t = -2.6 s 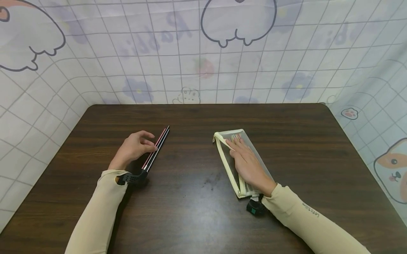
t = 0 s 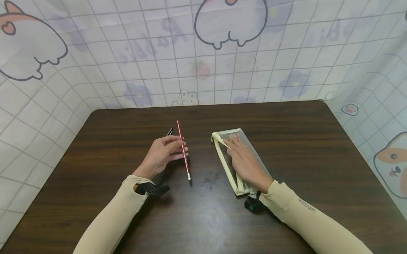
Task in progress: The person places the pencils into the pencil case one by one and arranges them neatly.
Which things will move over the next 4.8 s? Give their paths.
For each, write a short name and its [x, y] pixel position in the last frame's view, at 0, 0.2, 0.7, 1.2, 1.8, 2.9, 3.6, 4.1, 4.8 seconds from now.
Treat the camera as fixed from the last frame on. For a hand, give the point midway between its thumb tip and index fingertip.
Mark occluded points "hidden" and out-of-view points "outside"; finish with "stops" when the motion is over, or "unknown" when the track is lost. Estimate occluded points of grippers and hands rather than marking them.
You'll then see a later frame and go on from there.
red pencil: [184, 150] [190, 153] [204, 156] [215, 156] [223, 156] [231, 153] hidden hidden hidden
left hand: [184, 140] [190, 144] [203, 148] [212, 150] [221, 152] [216, 150] [180, 134] [166, 129] [156, 135]

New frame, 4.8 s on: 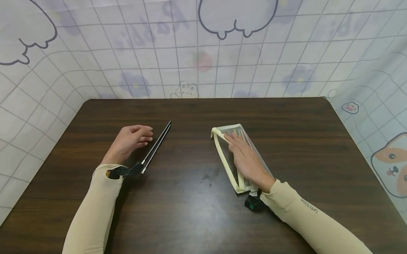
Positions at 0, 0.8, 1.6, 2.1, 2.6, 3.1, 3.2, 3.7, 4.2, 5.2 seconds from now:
black pencil: [156, 143] [156, 143] [153, 144] [152, 139] [152, 138] [160, 136] [163, 136] [178, 141] [191, 145] [216, 152]
left hand: [154, 129] [158, 141] [156, 141] [153, 139] [154, 136] [162, 136] [164, 135] [178, 140] [191, 144] [213, 148]

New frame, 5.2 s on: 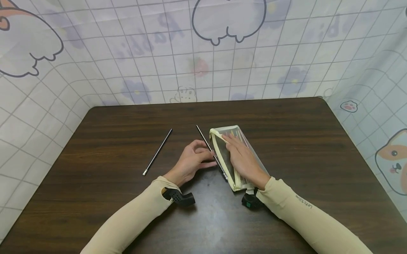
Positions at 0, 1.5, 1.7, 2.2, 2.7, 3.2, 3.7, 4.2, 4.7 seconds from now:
left hand: [210, 149] [219, 150] [207, 144] [181, 132] [173, 133] [159, 134] [161, 139] [164, 148] [161, 145]

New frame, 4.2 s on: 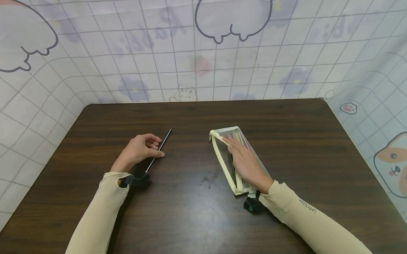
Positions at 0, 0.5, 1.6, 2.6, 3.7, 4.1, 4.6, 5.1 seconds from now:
dark blue pencil: [158, 152] [156, 150] [171, 154] [198, 158] [218, 161] [221, 157] [224, 157] [228, 159]
left hand: [164, 148] [161, 146] [177, 146] [198, 147] [214, 150] [216, 149] [219, 149] [223, 153]

